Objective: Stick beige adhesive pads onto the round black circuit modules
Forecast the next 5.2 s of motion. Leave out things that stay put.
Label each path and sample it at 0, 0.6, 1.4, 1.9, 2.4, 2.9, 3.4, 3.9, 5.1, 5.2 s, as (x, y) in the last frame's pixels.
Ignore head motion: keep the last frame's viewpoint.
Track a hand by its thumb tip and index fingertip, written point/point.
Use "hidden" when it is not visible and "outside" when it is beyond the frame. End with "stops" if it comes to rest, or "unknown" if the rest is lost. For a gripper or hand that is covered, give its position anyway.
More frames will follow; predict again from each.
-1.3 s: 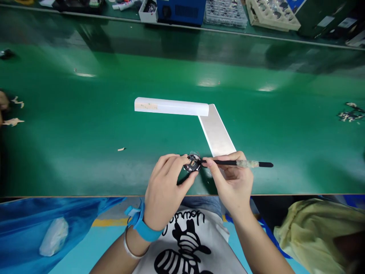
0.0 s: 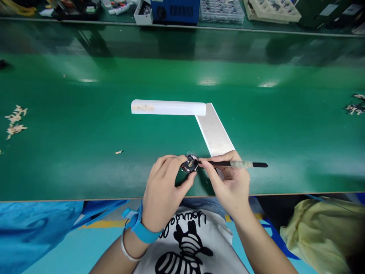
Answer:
black tweezers with taped handle: (233, 164) (236, 163) (228, 164) (223, 165) (216, 165) (210, 162) (284, 165) (335, 142) (217, 159) (220, 164)
round black circuit module: (190, 164) (191, 164) (135, 130) (59, 95) stops
curled white strip with beige pads: (168, 107) (168, 107) (168, 107) (168, 107) (168, 107) (154, 100) (187, 119) (186, 103) (193, 115) (194, 116)
white sheet with gray-beige pads: (219, 143) (219, 143) (219, 143) (215, 143) (206, 147) (203, 145) (201, 148) (200, 123) (199, 119) (200, 120)
left hand: (190, 172)/(189, 161) (190, 172)/(188, 161) (132, 135)/(111, 123) (60, 101)/(28, 80) (158, 145)/(158, 120) (174, 100)/(172, 97) (209, 152)/(209, 125) (204, 129)/(199, 98) (204, 140)/(209, 121) (203, 140)/(211, 124)

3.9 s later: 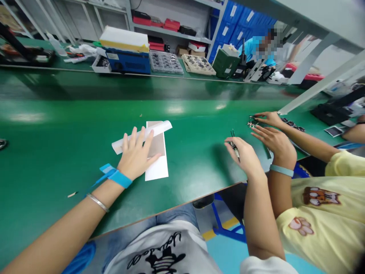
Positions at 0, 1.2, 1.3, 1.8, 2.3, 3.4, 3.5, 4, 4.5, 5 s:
black tweezers with taped handle: (235, 148) (169, 177) (170, 180) (184, 137) (182, 139) (193, 158) (195, 167) (189, 202) stops
curled white strip with beige pads: (142, 136) (149, 145) stops
left hand: (161, 154)/(152, 131) (161, 163)/(163, 147) (160, 163)/(164, 149) (158, 165)/(168, 156) (159, 166)/(168, 156) (163, 191)/(169, 182) (166, 190)/(170, 188) (160, 187)/(165, 187) stops
right hand: (227, 146)/(223, 143) (155, 185)/(163, 178) (154, 186)/(162, 177) (171, 140)/(179, 140) (169, 143)/(178, 141) (183, 158)/(186, 158) (184, 166)/(186, 167) (177, 195)/(178, 195) stops

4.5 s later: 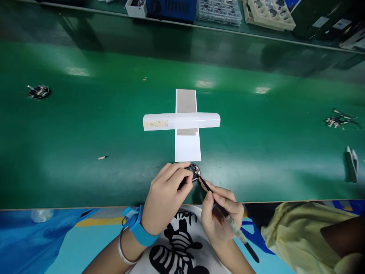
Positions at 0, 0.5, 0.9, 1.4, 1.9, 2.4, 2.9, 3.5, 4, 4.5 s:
black tweezers with taped handle: (225, 213) (224, 213) (222, 212) (221, 214) (224, 206) (228, 202) (237, 208) (191, 101) (192, 104) (243, 173)
left hand: (187, 176)/(193, 179) (188, 175)/(193, 179) (188, 175)/(194, 177) (192, 182)/(196, 173) (191, 183)/(196, 173) (191, 183)/(197, 173) (195, 182)/(202, 166) (174, 149)/(177, 131) (172, 150)/(181, 137) (190, 182)/(195, 155)
right hand: (207, 194)/(211, 197) (206, 192)/(210, 195) (206, 192)/(210, 194) (205, 192)/(208, 195) (206, 190)/(212, 190) (209, 188)/(215, 188) (216, 192)/(227, 192) (173, 106)/(183, 105) (178, 104)/(188, 103) (222, 168)/(232, 170)

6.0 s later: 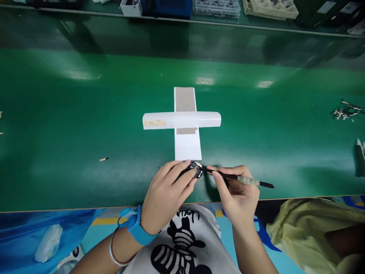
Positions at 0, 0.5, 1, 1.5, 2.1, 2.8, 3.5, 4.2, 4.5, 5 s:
black tweezers with taped handle: (237, 177) (238, 177) (236, 177) (245, 178) (250, 182) (230, 185) (232, 187) (243, 186) (239, 187) (225, 181)
round black circuit module: (194, 170) (195, 169) (192, 171) (98, 119) (174, 174) (186, 178) (185, 177) (77, 86) stops
left hand: (192, 180)/(196, 173) (194, 178)/(199, 168) (189, 177)/(187, 165) (105, 123)/(70, 108) (171, 178)/(160, 162) (185, 184)/(188, 180) (182, 186)/(179, 176) (111, 117)/(105, 103) (185, 177)/(173, 194) (182, 182)/(183, 186)
right hand: (214, 174)/(221, 173) (215, 173)/(222, 172) (214, 174)/(221, 174) (222, 172)/(233, 171) (226, 175)/(235, 176) (206, 183)/(211, 180) (209, 184)/(216, 182) (221, 180)/(224, 179) (225, 182)/(220, 182) (219, 175)/(211, 172)

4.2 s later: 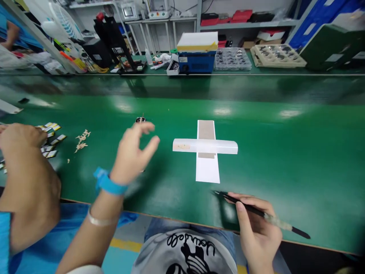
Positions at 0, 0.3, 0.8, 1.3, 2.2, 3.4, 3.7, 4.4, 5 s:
black tweezers with taped handle: (261, 213) (258, 214) (244, 206) (236, 193) (228, 191) (226, 193) (226, 194) (343, 193) (222, 187)
round black circuit module: hidden hidden hidden hidden hidden hidden hidden (324, 179) (215, 191)
left hand: (158, 141)/(156, 133) (206, 197)/(195, 211) (203, 201)/(203, 206) (206, 201)/(202, 210) (207, 201)/(203, 211) (205, 202)/(206, 208) (204, 202)/(204, 209) (205, 205)/(202, 212) (199, 194)/(208, 191)
right hand: (239, 204)/(242, 203) (243, 207)/(238, 206) (237, 198)/(230, 195) (230, 183)/(226, 185) (215, 185)/(211, 185) (214, 187)/(210, 188) (214, 187)/(211, 188) (319, 186)/(328, 180) (211, 197)/(218, 187)

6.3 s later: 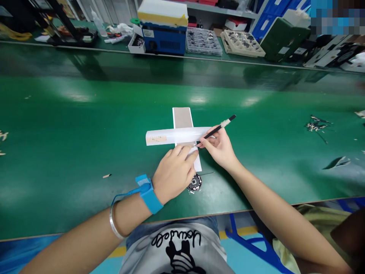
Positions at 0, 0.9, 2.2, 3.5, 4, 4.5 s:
black tweezers with taped handle: (216, 130) (215, 131) (242, 190) (236, 191) (236, 192) (234, 199)
left hand: (193, 162)/(199, 151) (193, 163)/(199, 152) (193, 190)/(199, 190) (186, 186)/(190, 191) (187, 187)/(192, 191) (190, 193)/(196, 184)
right hand: (199, 138)/(209, 133) (198, 138)/(207, 135) (215, 186)/(221, 183) (208, 187)/(210, 184) (208, 187)/(209, 184) (206, 190)/(210, 187)

